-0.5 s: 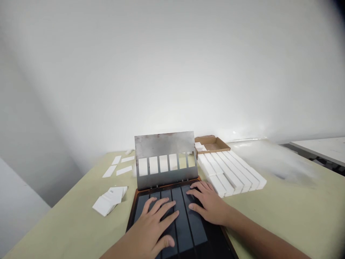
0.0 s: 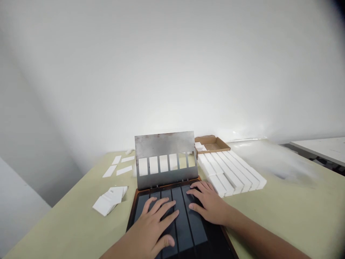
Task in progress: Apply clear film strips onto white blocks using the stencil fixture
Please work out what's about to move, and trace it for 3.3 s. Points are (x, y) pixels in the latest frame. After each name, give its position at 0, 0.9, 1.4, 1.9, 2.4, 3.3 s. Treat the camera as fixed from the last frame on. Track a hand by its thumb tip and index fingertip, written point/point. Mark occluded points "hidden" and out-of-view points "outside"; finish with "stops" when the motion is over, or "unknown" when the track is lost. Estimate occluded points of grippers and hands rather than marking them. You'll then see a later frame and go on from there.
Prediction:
left hand: (172, 239)/(182, 213) (172, 237)/(182, 213) (172, 237)/(181, 212) (170, 231)/(179, 208) (165, 213)/(169, 195) (154, 209)/(158, 193)

